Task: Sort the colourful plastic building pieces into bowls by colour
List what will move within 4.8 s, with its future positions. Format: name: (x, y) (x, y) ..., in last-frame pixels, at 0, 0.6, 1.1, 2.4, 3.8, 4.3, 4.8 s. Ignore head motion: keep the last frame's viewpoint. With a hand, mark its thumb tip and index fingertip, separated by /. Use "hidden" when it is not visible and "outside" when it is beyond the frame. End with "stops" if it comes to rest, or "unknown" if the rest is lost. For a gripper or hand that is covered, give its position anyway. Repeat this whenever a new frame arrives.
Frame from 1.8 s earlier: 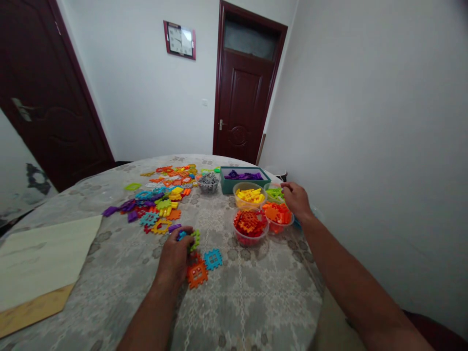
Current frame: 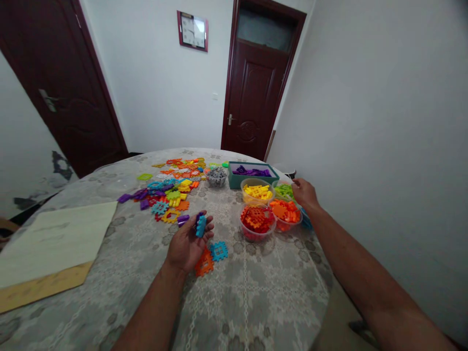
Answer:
purple gear piece: hidden (211, 225) (251, 213) hidden hidden hidden hidden
solid blue gear piece: (200, 226) (208, 237) (205, 231) (194, 232) (212, 230) (307, 208) (313, 209)
left hand: (199, 218)/(206, 213) (204, 214)/(216, 225) (209, 218)/(218, 220) (186, 217)/(198, 219) (185, 213)/(199, 217) (194, 215)/(198, 217) (195, 213)/(195, 216)
right hand: (294, 184)/(292, 181) (227, 225)/(221, 217) (260, 215)/(255, 210) (225, 186)/(222, 184) (218, 227)/(219, 227) (312, 207)/(311, 201) (323, 203)/(319, 199)

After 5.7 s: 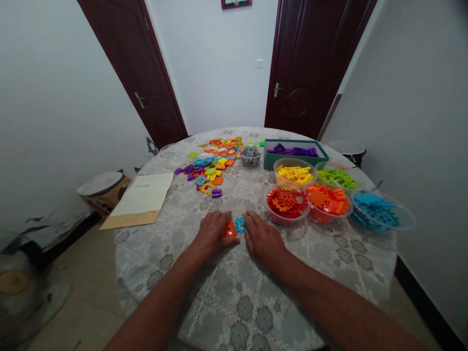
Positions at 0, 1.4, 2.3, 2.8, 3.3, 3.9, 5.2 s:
blue square frame piece: (240, 225) (368, 196) hidden hidden hidden hidden hidden
orange square face piece: (230, 231) (235, 203) (245, 206) (247, 219) (268, 209) (255, 220) (320, 192)
orange frame piece: (230, 224) (226, 199) (235, 201) (243, 207) (242, 204) (251, 213) (319, 189)
left hand: (238, 241)/(235, 217) (234, 199)/(229, 188) (240, 201)/(238, 192) (247, 209)/(250, 201) (246, 207)/(242, 199) (257, 216)/(256, 212) (231, 201)/(233, 200)
right hand: (247, 232)/(241, 216) (378, 202)/(372, 191) (280, 222)/(268, 214) (257, 232)/(245, 227) (278, 218)/(274, 208) (259, 219)/(261, 219) (331, 187)/(331, 183)

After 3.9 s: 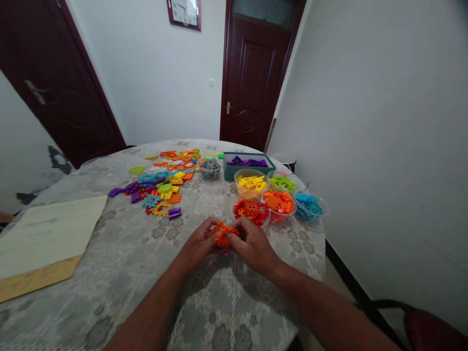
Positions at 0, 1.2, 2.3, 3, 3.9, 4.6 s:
orange square face piece: (224, 237) (275, 198) hidden hidden hidden hidden
orange frame piece: (219, 230) (274, 196) hidden hidden hidden hidden
bunch of mixed colourful pieces: (154, 193) (154, 193) (154, 196) (161, 198) (166, 204) (181, 202)
light blue square lattice piece: (151, 202) (151, 202) (151, 202) (151, 202) (151, 212) hidden
left hand: (226, 232)/(225, 229) (196, 222)/(197, 221) (122, 191)/(114, 187) (145, 183)/(136, 185) (160, 193)/(158, 191) (169, 207)/(165, 210)
right hand: (229, 236)/(231, 234) (282, 193)/(281, 190) (171, 242)/(162, 226) (174, 239)/(167, 223) (175, 238)/(168, 218) (177, 229)/(176, 213)

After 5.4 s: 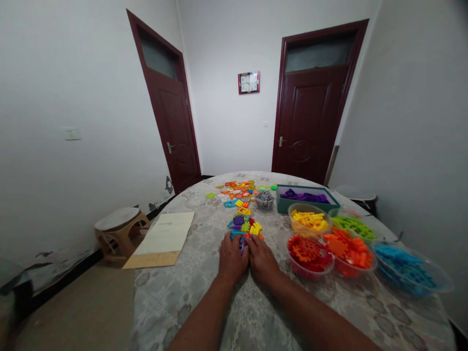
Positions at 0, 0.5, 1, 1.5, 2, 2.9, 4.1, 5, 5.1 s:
light blue square lattice piece: hidden hidden hidden (244, 233) (234, 229) (251, 236) (384, 251) hidden hidden
blue ring gear piece: hidden hidden hidden hidden hidden hidden (254, 234) (303, 223) (338, 218)
purple gear piece: hidden (245, 246) (245, 242) (236, 237) (224, 234) (235, 236) (240, 240) stops
left hand: (243, 246)/(241, 237) (247, 252)/(244, 234) (251, 246)/(245, 228) (246, 240)/(238, 226) (235, 235)/(227, 223) (245, 241)/(241, 224) (252, 246)/(248, 230) (248, 243)/(247, 229) (244, 239)/(243, 228)
right hand: (250, 251)/(245, 238) (255, 253)/(249, 243) (256, 252)/(249, 243) (257, 251)/(251, 244) (256, 252)/(251, 247) (261, 241)/(260, 235) (401, 238)/(394, 233) (307, 231)/(307, 221) (345, 226)/(345, 216)

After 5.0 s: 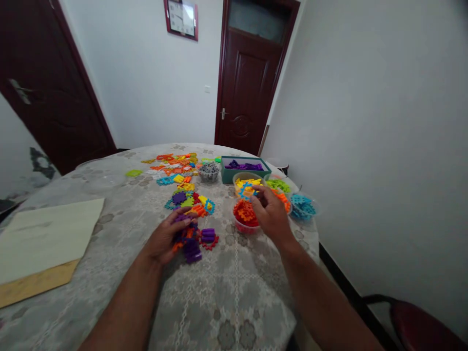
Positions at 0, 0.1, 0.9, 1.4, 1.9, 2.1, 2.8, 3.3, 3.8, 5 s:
blue ring gear piece: (248, 191) (274, 182) (299, 198) (300, 201) hidden hidden hidden hidden hidden hidden
purple gear piece: (183, 224) (179, 224) (180, 221) (185, 222) (190, 220) (189, 219) (218, 178) hidden hidden hidden
orange gear piece: (179, 245) (176, 241) (178, 235) (181, 236) (184, 237) (182, 240) (178, 239) (178, 237) (179, 236) (178, 228)
left hand: (192, 223)/(190, 208) (187, 220)/(184, 208) (174, 225)/(182, 208) (180, 225)/(184, 208) (188, 222)/(188, 210) (191, 221)/(192, 211) (185, 217)/(187, 214) (179, 214)/(182, 213) (179, 213)/(183, 214) (183, 215)/(186, 214)
right hand: (252, 198)/(251, 189) (279, 187)/(279, 180) (299, 195)/(302, 189) (305, 195)/(305, 194) (244, 211)/(239, 204) (211, 225)/(202, 214) (223, 179)/(217, 177) (211, 194)/(205, 191) (188, 226)/(180, 225) (183, 235)/(178, 233)

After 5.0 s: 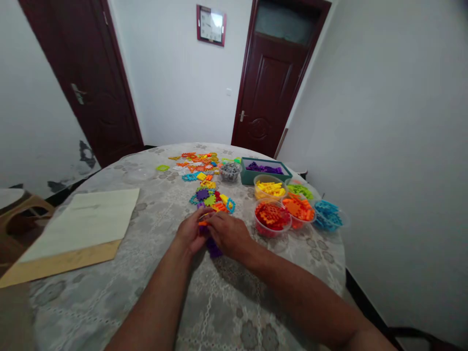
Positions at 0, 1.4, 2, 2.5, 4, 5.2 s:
orange gear piece: (205, 221) (269, 213) hidden hidden hidden hidden
purple ridged block: (215, 252) (215, 252) (215, 252) (216, 241) (217, 230) (217, 221)
purple ridged block: (214, 244) (214, 244) (214, 244) hidden (212, 230) (272, 159)
purple ridged block: (230, 235) (230, 235) (230, 235) (230, 235) (278, 163) hidden
small purple piece: hidden (216, 215) (224, 220) (270, 165) hidden hidden
left hand: (209, 211)/(211, 210) (214, 214)/(213, 208) (225, 216)/(221, 208) (225, 254)/(224, 229) (219, 237)/(220, 233) (221, 225)/(221, 220)
right hand: (210, 229)/(205, 226) (277, 209)/(270, 208) (227, 224)/(222, 215) (269, 168)/(266, 163) (273, 166)/(271, 162) (269, 166)/(268, 159)

